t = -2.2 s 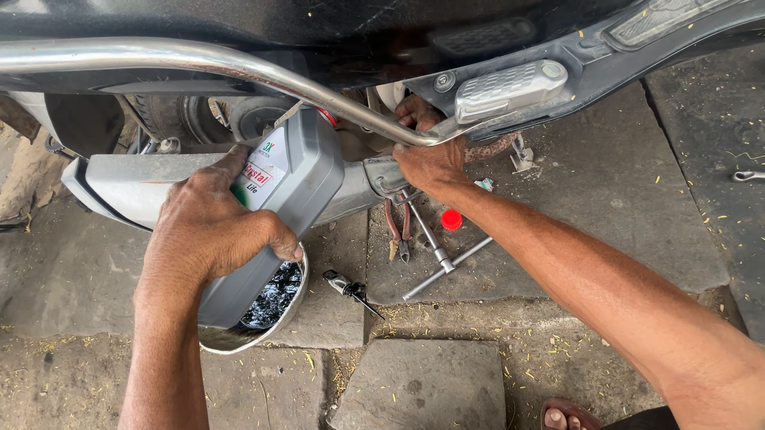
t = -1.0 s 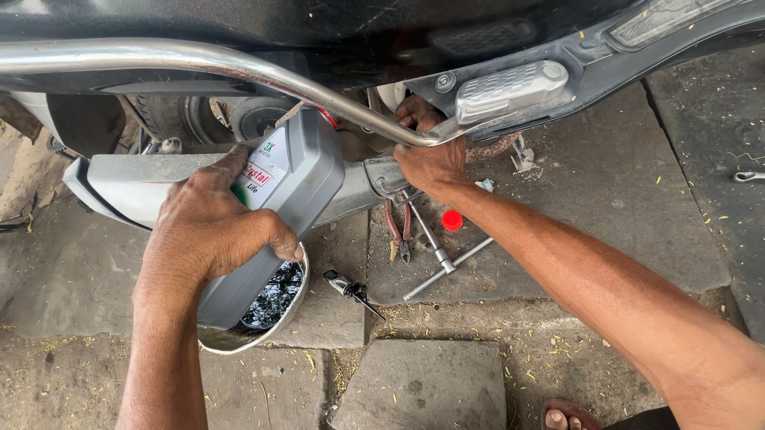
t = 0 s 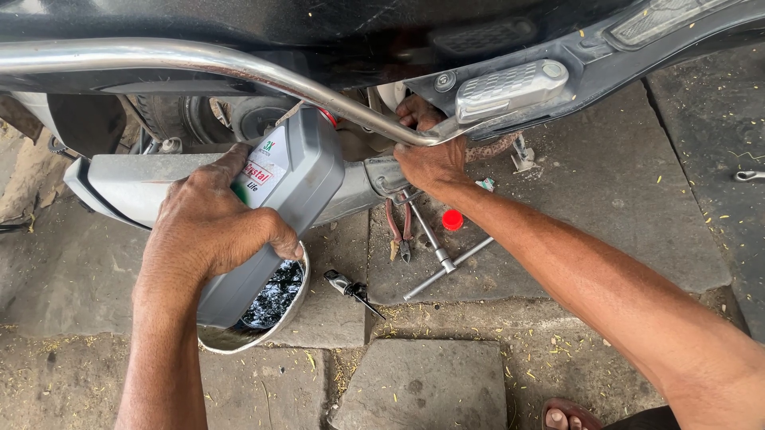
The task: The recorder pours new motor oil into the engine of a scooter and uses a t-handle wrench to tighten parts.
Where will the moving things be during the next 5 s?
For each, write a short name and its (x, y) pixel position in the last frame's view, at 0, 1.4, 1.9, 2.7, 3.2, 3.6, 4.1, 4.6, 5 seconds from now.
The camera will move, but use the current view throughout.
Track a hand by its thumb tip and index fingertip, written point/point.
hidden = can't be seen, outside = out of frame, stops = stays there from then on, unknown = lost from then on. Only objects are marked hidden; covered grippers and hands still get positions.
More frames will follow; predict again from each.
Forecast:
left hand: (277, 259)/(242, 151) (278, 259)/(240, 152) (278, 258)/(241, 149) (277, 258)/(240, 155) (278, 259)/(239, 152) (276, 258)/(246, 162) (277, 260)/(252, 167) (278, 259)/(251, 164) (278, 256)/(247, 159)

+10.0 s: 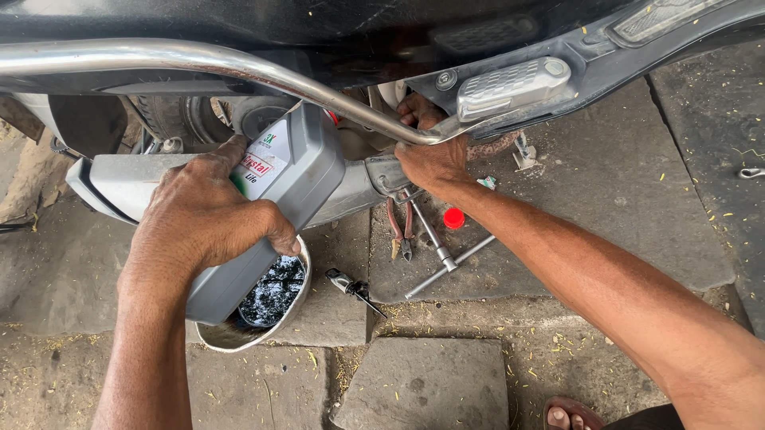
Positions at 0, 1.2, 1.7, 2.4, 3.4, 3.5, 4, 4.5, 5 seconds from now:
left hand: (273, 251)/(235, 153) (269, 252)/(235, 157) (270, 251)/(235, 158) (269, 252)/(233, 152) (270, 250)/(235, 153) (272, 250)/(242, 167) (270, 252)/(239, 151) stops

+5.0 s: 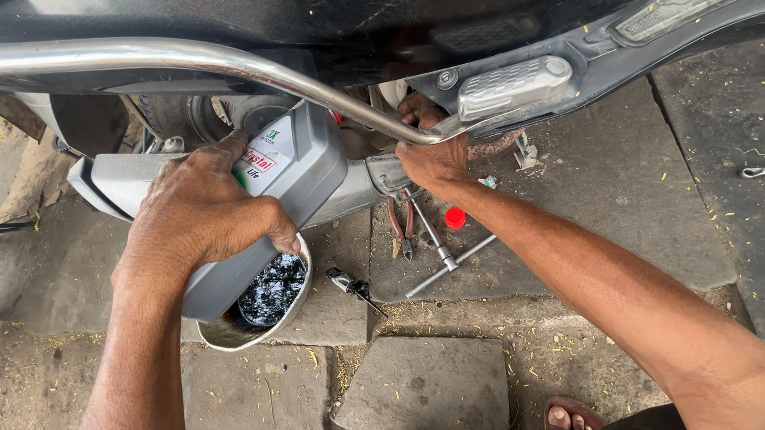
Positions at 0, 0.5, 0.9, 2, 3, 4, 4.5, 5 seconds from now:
right hand: (401, 147)/(404, 114) (401, 147)/(403, 116) (400, 148)/(403, 116) (401, 147)/(404, 115) (401, 148)/(404, 117) (351, 129)/(364, 94) (355, 132)/(362, 111) (353, 132)/(366, 101)

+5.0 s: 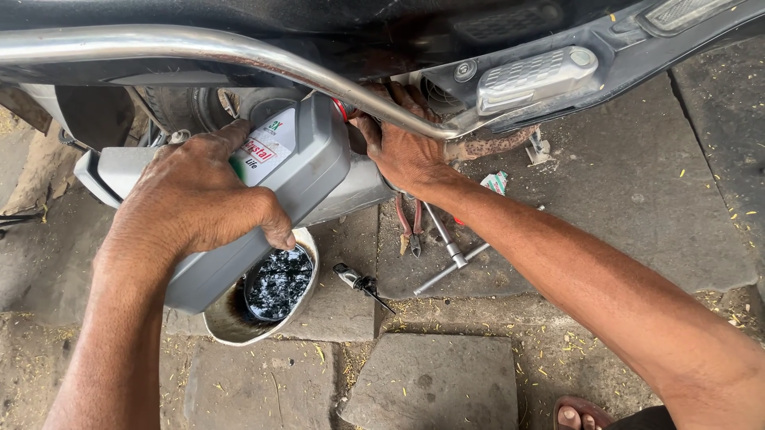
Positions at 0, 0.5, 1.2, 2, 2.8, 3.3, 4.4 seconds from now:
grey motor oil bottle: (258, 198) (255, 198) (252, 199) (246, 199) (243, 200) (242, 200) (272, 208)
left hand: (265, 247)/(236, 144) (265, 245)/(238, 139) (261, 245)/(234, 137) (259, 245)/(231, 136) (256, 241)/(229, 132) (258, 247)/(230, 133) (298, 245)/(250, 152)

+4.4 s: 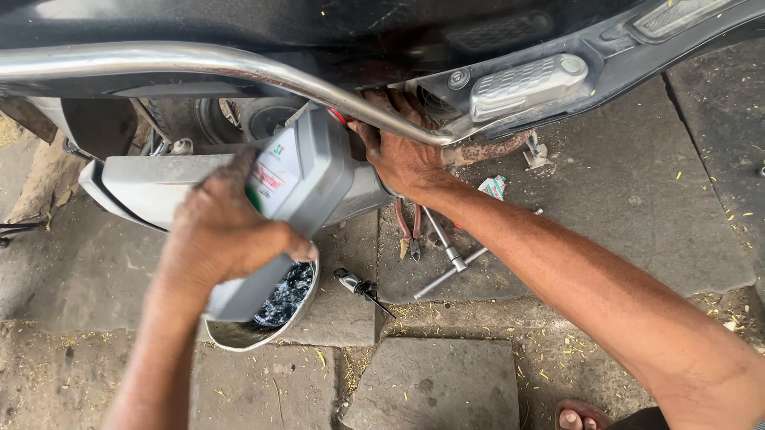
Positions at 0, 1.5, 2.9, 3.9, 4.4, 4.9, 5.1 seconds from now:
grey motor oil bottle: (277, 211) (243, 190) (226, 225) (231, 414) stops
small brown plastic funnel: (357, 143) (359, 142) (382, 86) (373, 71) (362, 55) (364, 51) (371, 46)
left hand: (302, 248)/(257, 157) (271, 234)/(230, 129) (298, 279)/(226, 228) unknown
right hand: (352, 128)/(361, 97) (356, 128)/(369, 95) (375, 121)/(410, 146) (375, 100)/(372, 76) (367, 93)/(366, 71) (367, 84)/(367, 64) (376, 82)/(371, 60)

